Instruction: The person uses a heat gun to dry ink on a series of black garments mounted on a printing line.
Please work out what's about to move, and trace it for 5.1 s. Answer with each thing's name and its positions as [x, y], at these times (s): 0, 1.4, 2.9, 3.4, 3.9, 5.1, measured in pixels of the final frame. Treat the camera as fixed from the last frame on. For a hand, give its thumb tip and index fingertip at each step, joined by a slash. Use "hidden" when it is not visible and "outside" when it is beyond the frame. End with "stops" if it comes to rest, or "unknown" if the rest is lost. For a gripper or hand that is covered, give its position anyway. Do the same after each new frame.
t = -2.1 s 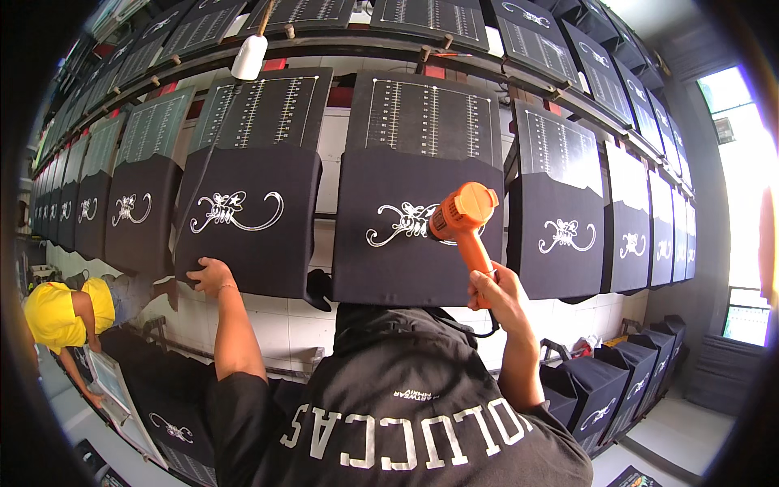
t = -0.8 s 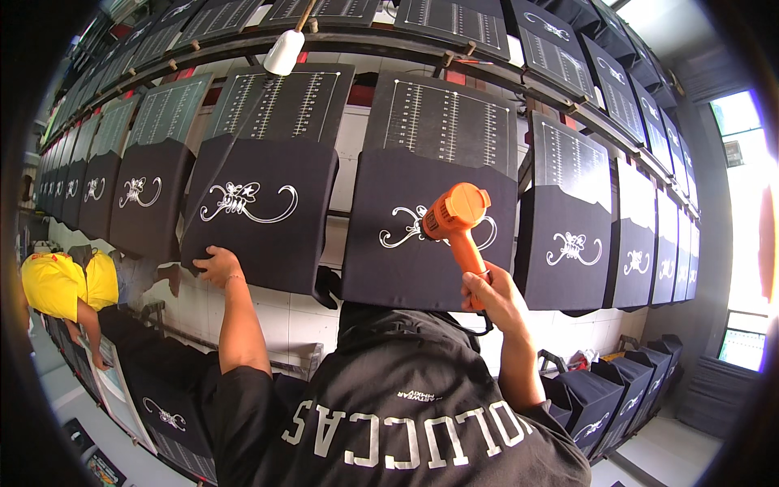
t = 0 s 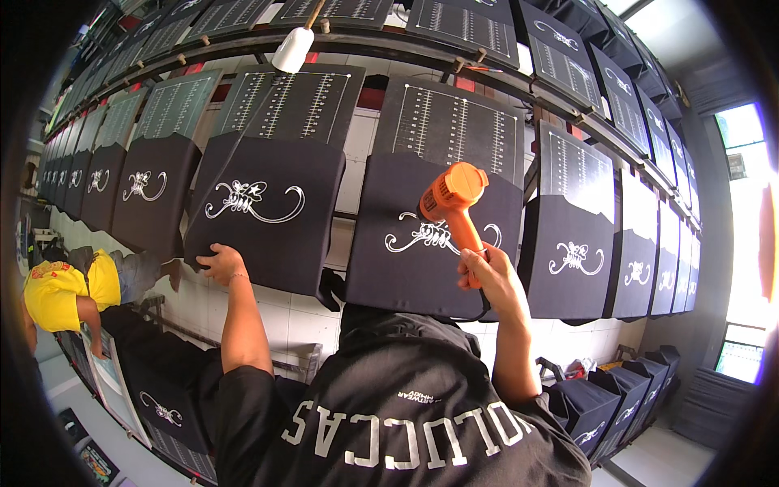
orange heat gun: [455, 198] [486, 211] [450, 207] [425, 200] [439, 201] [452, 231]
power cord with white plug socket: [293, 50] [288, 61] [323, 65] [323, 61] [329, 67] [324, 58]
right hand: [464, 250]/[461, 255] [488, 261]/[483, 268] [441, 258]/[438, 262] [427, 253]/[426, 259] [433, 255]/[433, 259] [447, 283]/[444, 289]

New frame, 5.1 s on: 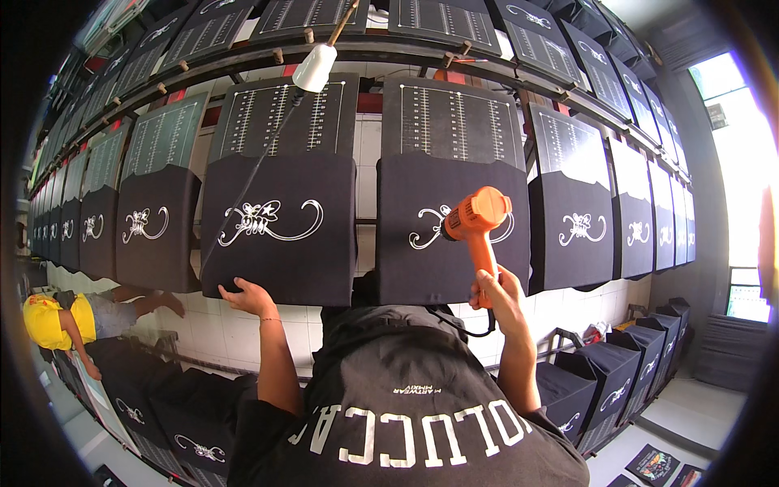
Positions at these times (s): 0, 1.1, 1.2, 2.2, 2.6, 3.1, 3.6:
orange heat gun: [477, 220] [447, 230] [447, 228] [497, 216] [493, 223] [314, 185] [291, 181]
power cord with white plug socket: [314, 68] [317, 66] [316, 64] [288, 83] [248, 104] [72, 210] [152, 157]
left hand: [235, 279]/[219, 288] [235, 280]/[220, 288] [235, 279]/[219, 287] [228, 259]/[197, 255] [190, 263]/[188, 270] [107, 293]/[108, 300] [142, 268]/[133, 277]
right hand: [481, 269]/[477, 276] [461, 284]/[457, 285] [461, 282]/[457, 284] [494, 263]/[488, 269] [482, 274]/[476, 270] [313, 239]/[318, 249] [285, 233]/[297, 244]

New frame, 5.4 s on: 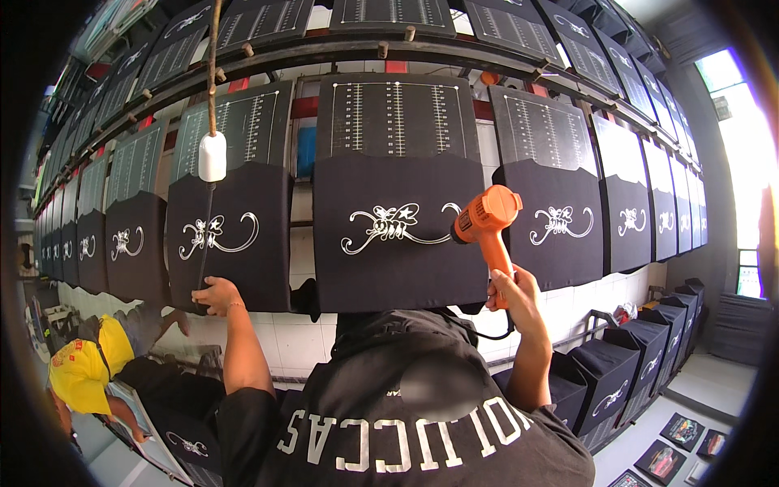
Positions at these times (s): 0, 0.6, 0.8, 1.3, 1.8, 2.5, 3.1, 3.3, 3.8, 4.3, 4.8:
orange heat gun: [488, 219] [465, 228] [457, 226] [433, 211] [427, 208] [416, 213] [398, 207] [398, 195] [395, 189] [416, 192] [431, 186]
power cord with white plug socket: [212, 157] [200, 144] [214, 147] [210, 140] [231, 148] [251, 136] stops
right hand: [495, 269]/[492, 275] [475, 283]/[472, 286] [468, 283]/[466, 286] [446, 270]/[445, 270] [433, 266]/[434, 268] [421, 272]/[422, 274] [409, 263]/[411, 265] [406, 251]/[409, 256] [399, 246]/[403, 249] [424, 247]/[425, 254] [430, 240]/[431, 247]

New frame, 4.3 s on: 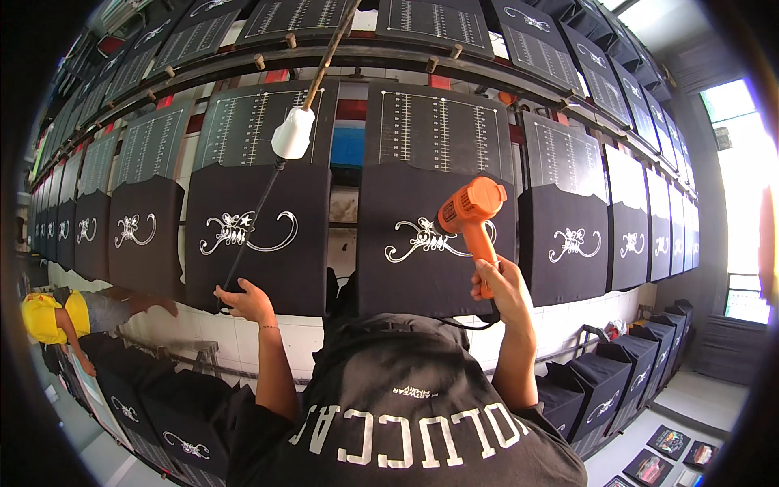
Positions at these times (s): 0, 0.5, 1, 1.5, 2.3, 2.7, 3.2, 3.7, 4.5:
orange heat gun: [472, 211] [485, 206] [489, 213] [489, 227] [446, 222] [436, 208] [418, 209] [453, 219] [454, 233]
power cord with white plug socket: [292, 133] [293, 132] [288, 128] [234, 150] [225, 145] [232, 129] [238, 125] [239, 131] [217, 132]
left hand: [237, 280]/[215, 285] [240, 280]/[216, 285] [239, 279]/[216, 284] [222, 280]/[200, 294] [212, 277]/[194, 288] stops
right hand: [478, 261]/[475, 267] [483, 255]/[479, 261] [488, 261]/[484, 268] [486, 279]/[482, 281] [455, 274]/[452, 275] [450, 259]/[449, 266] [433, 265]/[433, 267] [469, 270]/[467, 275] [469, 285]/[465, 288]

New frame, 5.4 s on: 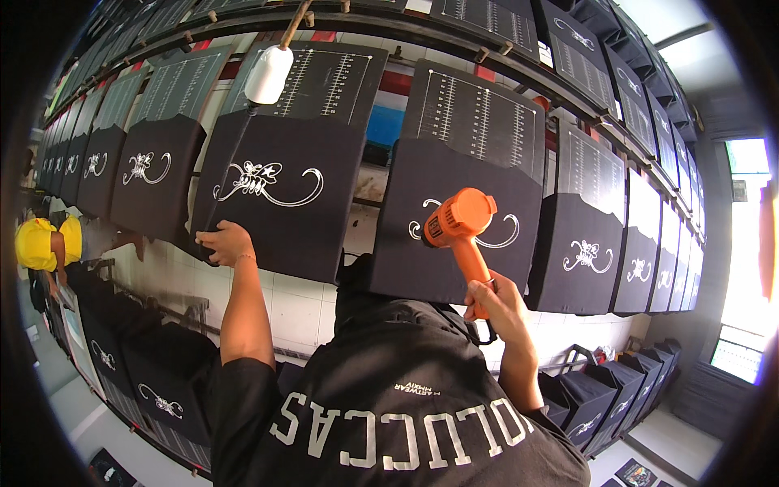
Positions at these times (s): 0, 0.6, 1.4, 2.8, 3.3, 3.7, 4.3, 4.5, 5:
orange heat gun: [461, 223] [445, 211] [453, 225] [298, 143] [305, 143] [311, 150] [312, 168] [308, 178] [290, 183]
power cord with white plug socket: [269, 75] [269, 72] [288, 84] [198, 94] [197, 97] [188, 91] [197, 94] [202, 84] [204, 88]
left hand: [219, 227]/[197, 236] [220, 225]/[198, 234] [220, 225]/[198, 233] [137, 201]/[129, 206] stops
right hand: [471, 281]/[467, 284] [459, 270]/[455, 272] [468, 280]/[463, 281] [286, 194]/[292, 208] [285, 194]/[295, 207] [294, 201]/[301, 214] [293, 221]/[301, 232] [290, 231]/[298, 242] [272, 238]/[279, 248]

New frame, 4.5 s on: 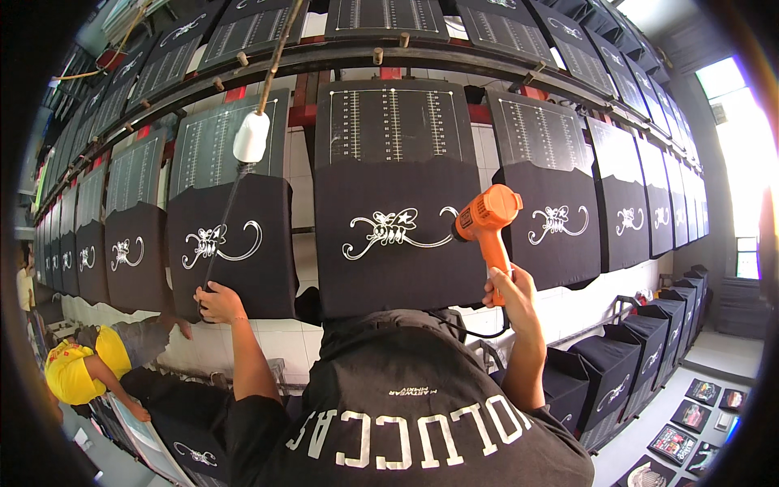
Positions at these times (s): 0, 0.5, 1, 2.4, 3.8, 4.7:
orange heat gun: [488, 219] [474, 227] [453, 231] [406, 220] [418, 199] [435, 201]
power cord with white plug socket: [252, 138] [256, 141] [274, 123] [271, 122] [305, 115] [302, 117]
right hand: [492, 267]/[490, 274] [477, 278]/[476, 285] [463, 282]/[461, 283] [423, 277]/[424, 276] [438, 243]/[443, 221] [456, 247]/[457, 214]

